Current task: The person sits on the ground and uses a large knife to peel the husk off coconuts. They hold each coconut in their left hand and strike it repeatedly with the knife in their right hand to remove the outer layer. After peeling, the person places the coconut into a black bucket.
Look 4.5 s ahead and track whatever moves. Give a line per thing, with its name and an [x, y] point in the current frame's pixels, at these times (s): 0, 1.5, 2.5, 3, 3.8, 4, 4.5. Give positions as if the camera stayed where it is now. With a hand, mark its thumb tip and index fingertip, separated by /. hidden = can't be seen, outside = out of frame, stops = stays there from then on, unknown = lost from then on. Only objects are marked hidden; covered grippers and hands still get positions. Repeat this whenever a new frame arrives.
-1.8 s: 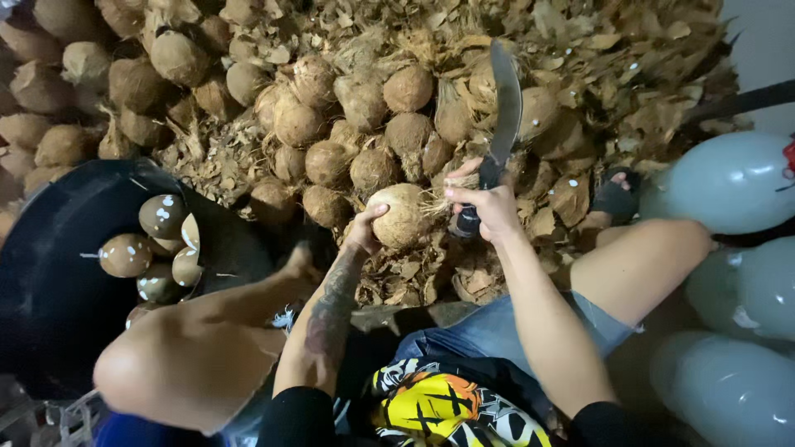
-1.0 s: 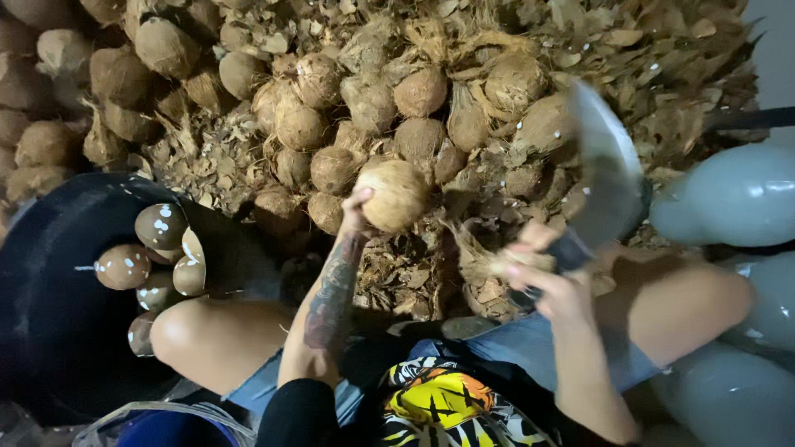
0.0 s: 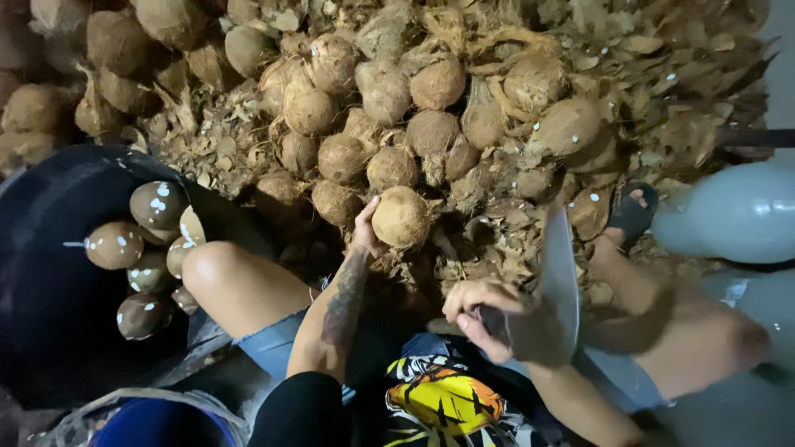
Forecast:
large curved knife: [550, 292] [520, 309] [496, 333] [536, 295] [443, 267] [522, 281] [499, 250]
pale tan coconut: [401, 216] [384, 212] [388, 222] [388, 231] [391, 227] [390, 225] [381, 224]
left hand: [379, 197]/[401, 197] [361, 198]/[379, 194] [368, 206]/[389, 203] [364, 210]/[388, 209] [367, 202]/[387, 203] [364, 204]/[389, 204] [352, 199]/[380, 197]
right hand: [459, 323]/[468, 327] [443, 315]/[449, 320] [429, 305]/[436, 306] [452, 315]/[459, 314] [447, 312]/[450, 319] [451, 312]/[457, 324] [456, 312]/[464, 331]

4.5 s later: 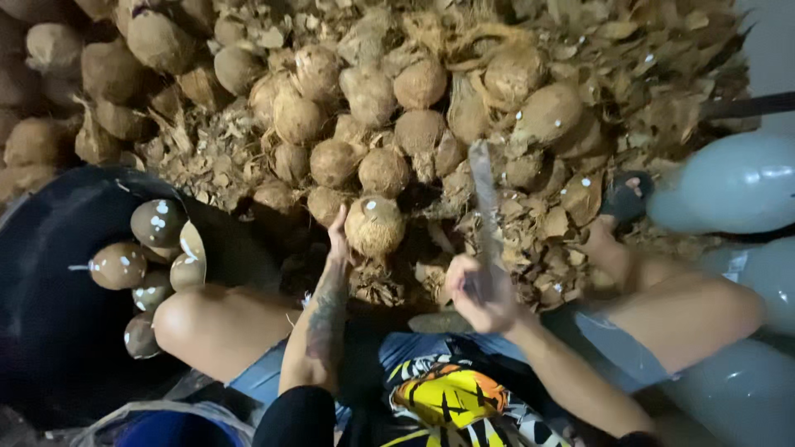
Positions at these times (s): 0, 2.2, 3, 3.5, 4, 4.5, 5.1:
large curved knife: [487, 236] [432, 263] [448, 239] [448, 264] [414, 257] [424, 252] [424, 252]
left hand: [343, 204]/[371, 200] [362, 209]/[376, 205] [344, 207]/[370, 203] [357, 212]/[376, 208] [372, 216]/[370, 200] [367, 214]/[369, 199] [351, 212]/[374, 208]
right hand: [450, 301]/[460, 319] [434, 300]/[443, 305] [449, 291]/[461, 316] [452, 307]/[461, 319] [424, 300]/[427, 304] [435, 287]/[438, 299] [433, 295]/[439, 291]

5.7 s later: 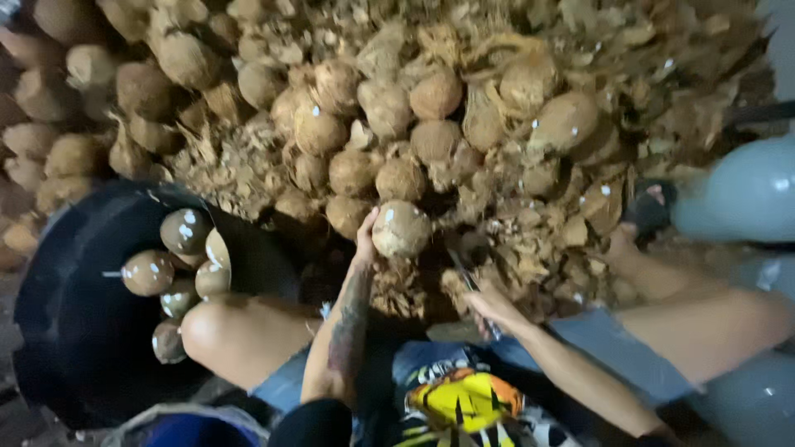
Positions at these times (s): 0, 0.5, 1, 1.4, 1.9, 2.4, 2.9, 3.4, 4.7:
large curved knife: [463, 273] [438, 250] [521, 339] [483, 231] [474, 241] [452, 231] [459, 245] [462, 278] [484, 243]
pale tan coconut: [401, 228] [400, 227] [398, 233] [395, 230] [394, 225] [388, 218] [390, 220] [398, 233] [395, 234]
left hand: [378, 209]/[398, 208] [380, 208]/[396, 210] [378, 211]/[398, 216] [368, 207]/[395, 209] [368, 207]/[391, 205] [359, 205]/[384, 204] [353, 212]/[381, 208] [375, 216]/[390, 206] [366, 212]/[390, 212]
right hand: [465, 306]/[471, 305] [450, 282]/[453, 288] [456, 301]/[459, 294] [463, 278]/[481, 305] [466, 286]/[477, 304] [461, 300]/[473, 317] [468, 297]/[474, 308] [453, 302]/[463, 322] [469, 292]/[472, 303]

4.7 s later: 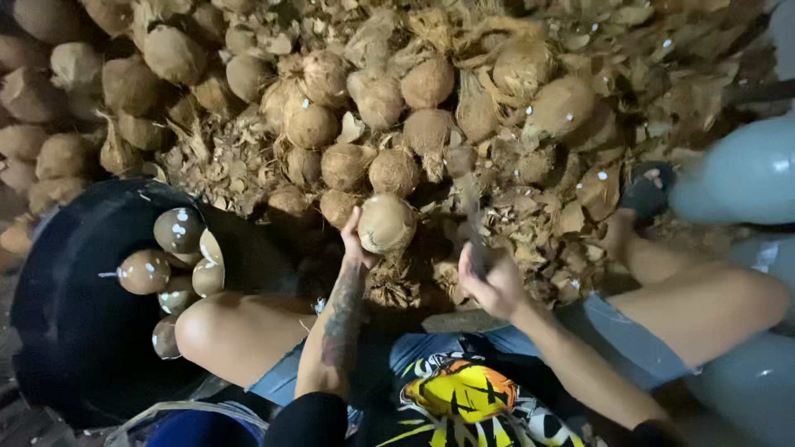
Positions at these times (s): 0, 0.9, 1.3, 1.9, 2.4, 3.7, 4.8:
large curved knife: [475, 230] [639, 217] [422, 240] [545, 239] [454, 222] [409, 253] [478, 83]
pale tan coconut: [386, 223] [388, 215] [387, 210] [369, 196] [379, 208] [390, 216] [358, 186]
left hand: [355, 203]/[380, 201] [355, 199]/[381, 200] [365, 200]/[382, 198] [339, 193]/[359, 186] [343, 191]/[370, 185] [363, 195]/[389, 195] [318, 179]/[341, 171]
right hand: [461, 280]/[464, 290] [483, 278]/[493, 282] [444, 305]/[448, 310] [463, 284]/[472, 290] [442, 276]/[453, 284] [446, 294]/[445, 277] [384, 145]/[386, 123]

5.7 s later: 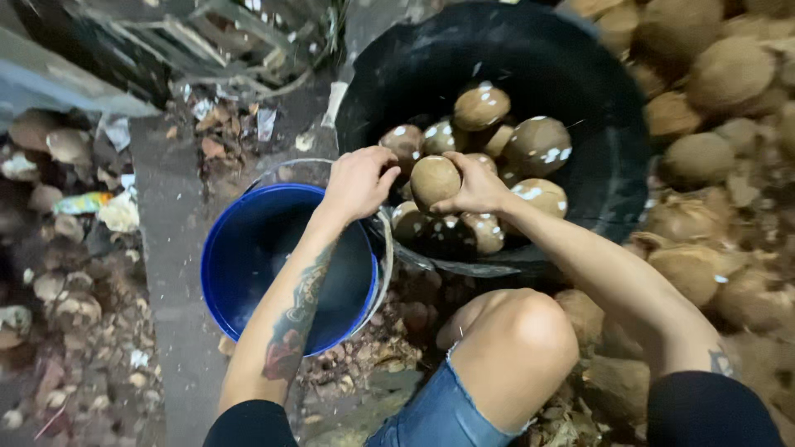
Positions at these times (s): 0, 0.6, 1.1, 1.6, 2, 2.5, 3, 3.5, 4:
pale tan coconut: [435, 181] [476, 179] stops
brown hairy coconut: [669, 422] [669, 422] [669, 422] [669, 422] [662, 413] [675, 424] outside outside outside
left hand: [400, 176]/[400, 172] [389, 188]/[391, 174] [464, 147]/[470, 134] [733, 359]/[732, 338] [626, 429]/[667, 389] [635, 436]/[688, 411] outside/[723, 437] [643, 414]/[645, 420] [649, 438]/outside
right hand: [431, 217]/[437, 161] [438, 247]/[424, 223] [635, 270]/[630, 258] outside outside outside outside outside outside

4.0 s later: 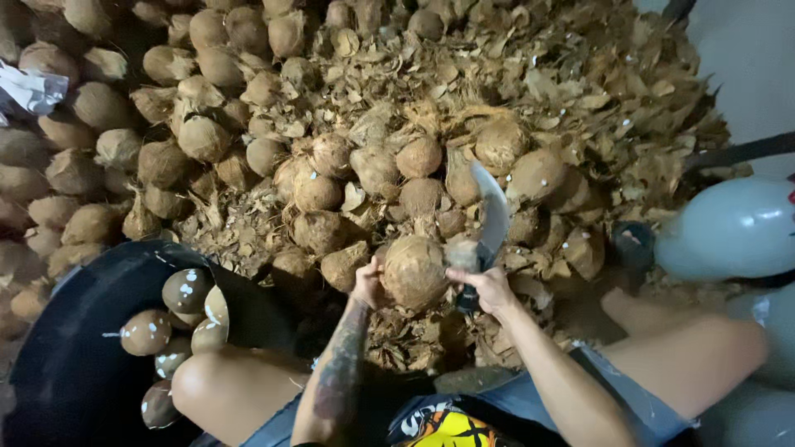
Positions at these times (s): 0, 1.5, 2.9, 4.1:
large curved knife: [491, 232] [598, 107] [479, 257] [414, 305]
brown hairy coconut: [414, 271] [392, 280] [372, 276] [381, 277]
chunk of coconut husk: [461, 255] [549, 121] hidden hidden
left hand: [379, 260]/[409, 261] [367, 267]/[398, 266] [347, 267]/[370, 261] [360, 273]/[377, 265]
right hand: [442, 272]/[453, 262] [515, 137]/[538, 129] [441, 306]/[448, 304] [436, 361]/[444, 371]

